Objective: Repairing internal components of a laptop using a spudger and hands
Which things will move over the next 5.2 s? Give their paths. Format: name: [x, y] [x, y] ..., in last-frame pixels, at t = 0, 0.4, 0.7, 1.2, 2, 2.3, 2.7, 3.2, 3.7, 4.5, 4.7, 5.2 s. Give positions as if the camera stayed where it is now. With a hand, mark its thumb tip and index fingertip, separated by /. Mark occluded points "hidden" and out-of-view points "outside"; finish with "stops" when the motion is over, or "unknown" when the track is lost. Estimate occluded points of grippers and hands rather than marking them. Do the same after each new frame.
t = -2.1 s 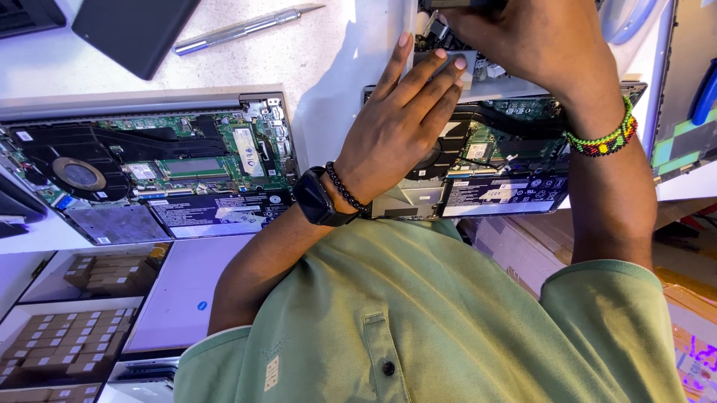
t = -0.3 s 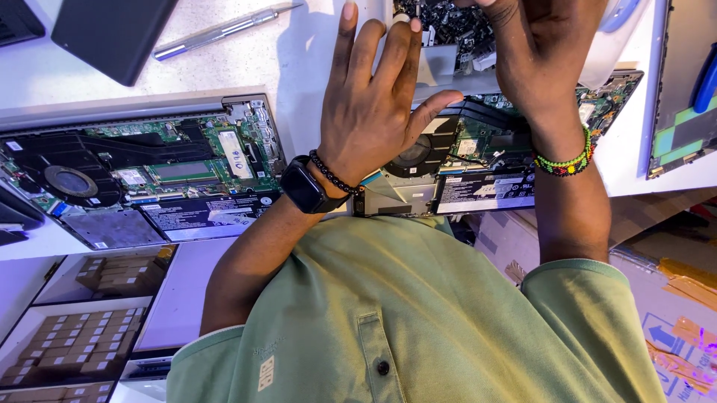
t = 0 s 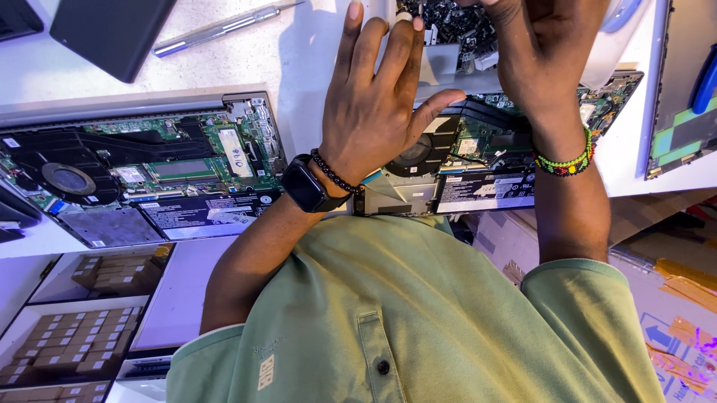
black precision screwdriver: hidden hidden hidden [594, 43] [493, 345] [454, 336] [390, 317] [329, 239] [488, 198] [645, 96] [702, 90] [621, 76]
left hand: [468, 96]/[415, 22] [468, 93]/[433, 18] [457, 29]/[443, 11] [445, 65]/[440, 36] [394, 246]/[388, 265] [378, 253]/[369, 265] [316, 271]/[318, 263] [223, 289]/[232, 283] [337, 233]/[360, 241] [557, 2]/outside outside [461, 93]/[451, 45]

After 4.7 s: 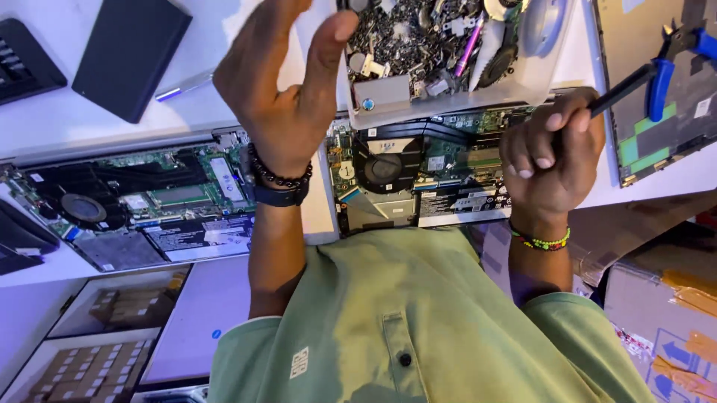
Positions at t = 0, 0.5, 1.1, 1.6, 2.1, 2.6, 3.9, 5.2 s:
black precision screwdriver: [594, 109] [512, 102] [448, 83] [459, 68] [446, 87] [449, 91] [449, 91] [430, 98]
left hand: [353, 26]/outside [416, 121]/[399, 83] [398, 120]/[390, 81] stops
right hand: [583, 118]/[550, 128] [476, 116]/[487, 85] [464, 59]/[432, 29] [462, 43]/[466, 44] [466, 76]/[424, 23] [458, 53]/[430, 22] [459, 65]/[423, 35] [441, 73]/[409, 48]

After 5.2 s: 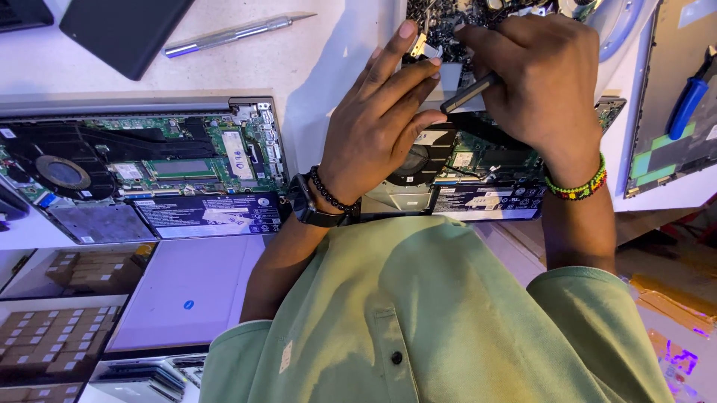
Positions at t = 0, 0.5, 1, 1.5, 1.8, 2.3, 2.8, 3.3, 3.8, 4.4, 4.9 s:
black precision screwdriver: [476, 90] [472, 78] [460, 87] [464, 68] [457, 57] [614, 26] [579, 85] [507, 145] [478, 185] [671, 257] [659, 140]
left hand: [443, 115]/[439, 70] [443, 117]/[439, 71] [442, 115]/[440, 72] [444, 116]/[437, 72] [441, 117]/[436, 82] [443, 115]/[439, 76] [444, 116]/[441, 73] [439, 175]/[445, 153] [412, 221]/[416, 219] [435, 182]/[426, 167] [497, 57]/[502, 42]
right hand: [492, 63]/[464, 30] [494, 60]/[454, 12] [484, 65]/[445, 21] [463, 28]/[453, 27] [436, 18]/[437, 18] [512, 26]/[522, 29] [541, 90]/[530, 103] [464, 140]/[461, 145] [451, 187]/[441, 190] [687, 247]/[631, 259] [649, 134]/[611, 151]

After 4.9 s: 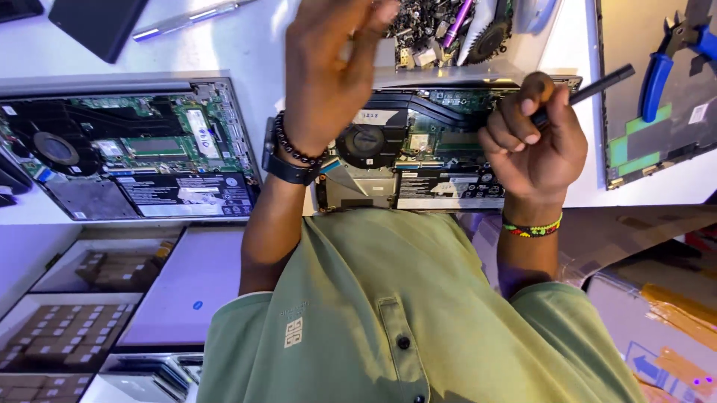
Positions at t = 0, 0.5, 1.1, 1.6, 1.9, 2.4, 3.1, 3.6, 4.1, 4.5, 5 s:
black precision screwdriver: [571, 98] [554, 55] [405, 49] [394, 45] [397, 52] [464, 52] [457, 114] [466, 117] [455, 147] [458, 174] [436, 219]
tiny silver screw: hidden hidden hidden hidden hidden [410, 68] [392, 111] [403, 126] [418, 162] [416, 186] [405, 230]
left hand: [387, 16]/[392, 2] [355, 56]/[356, 18] [350, 60]/[355, 22] [354, 58]/[358, 21] [356, 59]/[361, 20] [393, 91]/[360, 42] [369, 125]/[374, 105] [378, 128]/[385, 117] [365, 153]/[372, 145] [355, 173]/[372, 162] [343, 223]/[350, 210]
right hand: [561, 93]/[530, 114] [552, 44]/[483, 37] outside/[386, 6] outside outside [407, 57]/[448, 36] [408, 110]/[443, 93] [414, 122]/[452, 101] [414, 162]/[444, 135] [415, 188]/[446, 161] [401, 233]/[427, 206]

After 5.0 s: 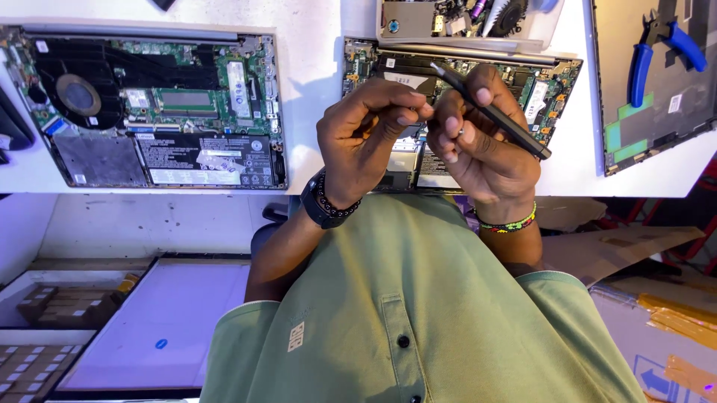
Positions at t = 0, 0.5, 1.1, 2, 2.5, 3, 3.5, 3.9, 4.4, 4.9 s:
black precision screwdriver: [494, 113] [376, 101] [339, 123] [194, 155] [203, 160] [196, 170] [206, 162] [195, 140] [180, 92] [189, 87]
tiny silver screw: [460, 132] hidden hidden [145, 140] [148, 156] [144, 157] [138, 149] hidden hidden hidden
left hand: [409, 110]/[415, 101] [236, 153]/[225, 148] [54, 135]/[78, 134] [148, 148]/[148, 144] [141, 155]/[141, 148] [138, 149]/[140, 152] [120, 144]/[119, 138] [134, 121]/[126, 107] [192, 110]/[164, 64] [190, 112]/[167, 68]
right hand: [458, 132]/[483, 105] [340, 92]/[367, 84] [342, 80]/[346, 93] [162, 158]/[164, 140] [171, 163]/[188, 150] [157, 169]/[174, 159] [164, 159]/[189, 149] [161, 133]/[187, 127] [152, 88]/[182, 84] [168, 83]/[183, 80]

